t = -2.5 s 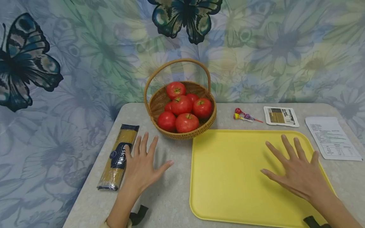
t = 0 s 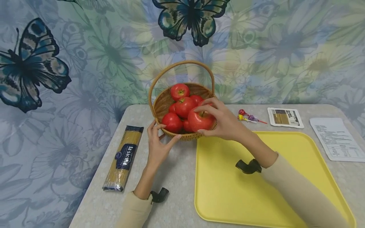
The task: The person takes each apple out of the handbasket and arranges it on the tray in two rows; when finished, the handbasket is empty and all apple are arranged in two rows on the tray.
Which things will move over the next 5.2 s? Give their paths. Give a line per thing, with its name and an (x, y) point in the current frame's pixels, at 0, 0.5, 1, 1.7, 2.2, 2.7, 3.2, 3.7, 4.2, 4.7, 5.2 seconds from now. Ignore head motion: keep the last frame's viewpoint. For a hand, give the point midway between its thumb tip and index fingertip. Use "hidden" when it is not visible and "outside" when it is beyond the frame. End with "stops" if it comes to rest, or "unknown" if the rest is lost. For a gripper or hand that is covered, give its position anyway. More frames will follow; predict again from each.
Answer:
red apple: (201, 120) (221, 143) (220, 150) stops
red apple: (185, 107) (185, 107) (185, 107) (185, 107) (185, 107) (186, 108) (207, 110) (243, 133) (247, 147) stops
right hand: (192, 123) (213, 146) (212, 152) (194, 117) (178, 107) (179, 108) (203, 112) (239, 135) (243, 149) (241, 145) (203, 114)

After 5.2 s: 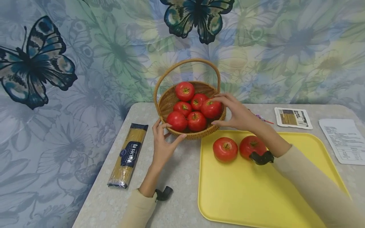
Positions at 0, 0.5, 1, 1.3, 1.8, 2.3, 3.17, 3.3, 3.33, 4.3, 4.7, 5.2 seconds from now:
red apple: (211, 108) (211, 107) (211, 108) (210, 105) (239, 105) (285, 138) (283, 149) stops
right hand: (208, 113) (203, 108) (203, 109) (202, 107) (233, 108) (277, 139) (271, 146) (264, 141) (262, 140) (177, 120) (173, 121) (173, 121)

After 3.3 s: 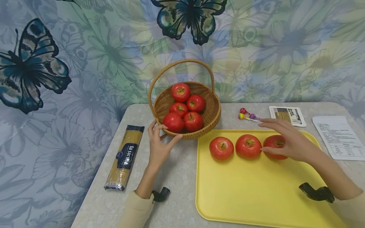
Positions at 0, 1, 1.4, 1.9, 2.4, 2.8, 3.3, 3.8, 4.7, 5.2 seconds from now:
red apple: (173, 123) (173, 123) (172, 122) (174, 121) (200, 107) (256, 117) (305, 139) (306, 150) (300, 150) (300, 150)
right hand: (256, 139) (172, 121) (168, 122) (168, 122) (195, 109) (250, 119) (295, 141) (295, 152) (253, 125) (211, 110)

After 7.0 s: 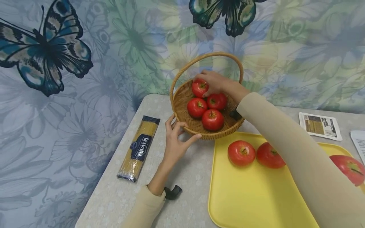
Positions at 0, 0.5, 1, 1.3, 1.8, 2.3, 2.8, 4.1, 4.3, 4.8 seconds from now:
red apple: (200, 87) (200, 90) (202, 87) (226, 103) (261, 173) (250, 184) stops
red apple: (213, 120) (213, 120) (213, 120) (213, 120) (213, 120) (213, 120) (213, 120) (212, 122) (212, 120) (241, 116)
right hand: (195, 89) (194, 91) (197, 90) (219, 108) (251, 174) (241, 186) (242, 176) (205, 122) (205, 120) (233, 120)

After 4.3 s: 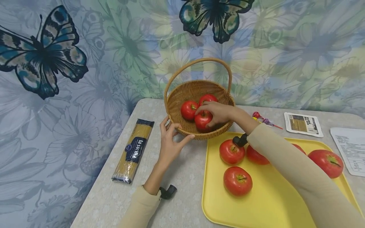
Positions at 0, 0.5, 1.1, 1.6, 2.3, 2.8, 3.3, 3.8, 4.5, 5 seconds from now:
red apple: (204, 121) (229, 116) (277, 175) (274, 180) (267, 187) stops
red apple: (208, 101) (208, 101) (208, 101) (208, 101) (208, 101) (208, 101) (208, 104) (205, 108) (206, 104) (249, 132)
right hand: (197, 121) (221, 120) (266, 179) (264, 185) (262, 175) (228, 133) (202, 106) (199, 109) (200, 105) (245, 135)

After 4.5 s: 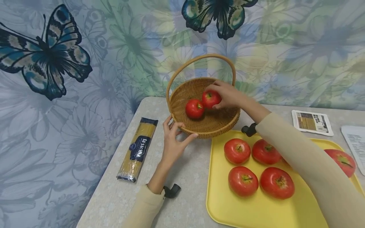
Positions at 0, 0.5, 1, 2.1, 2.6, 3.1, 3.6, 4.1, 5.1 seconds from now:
red apple: (212, 99) (260, 125) (315, 175) (313, 184) stops
red apple: (194, 109) (194, 109) (194, 109) (194, 109) (194, 109) (194, 109) (199, 113) (199, 114) (321, 141)
right hand: (205, 101) (254, 128) (307, 177) (305, 183) (266, 148) (200, 115) (192, 112) (193, 114) (303, 142)

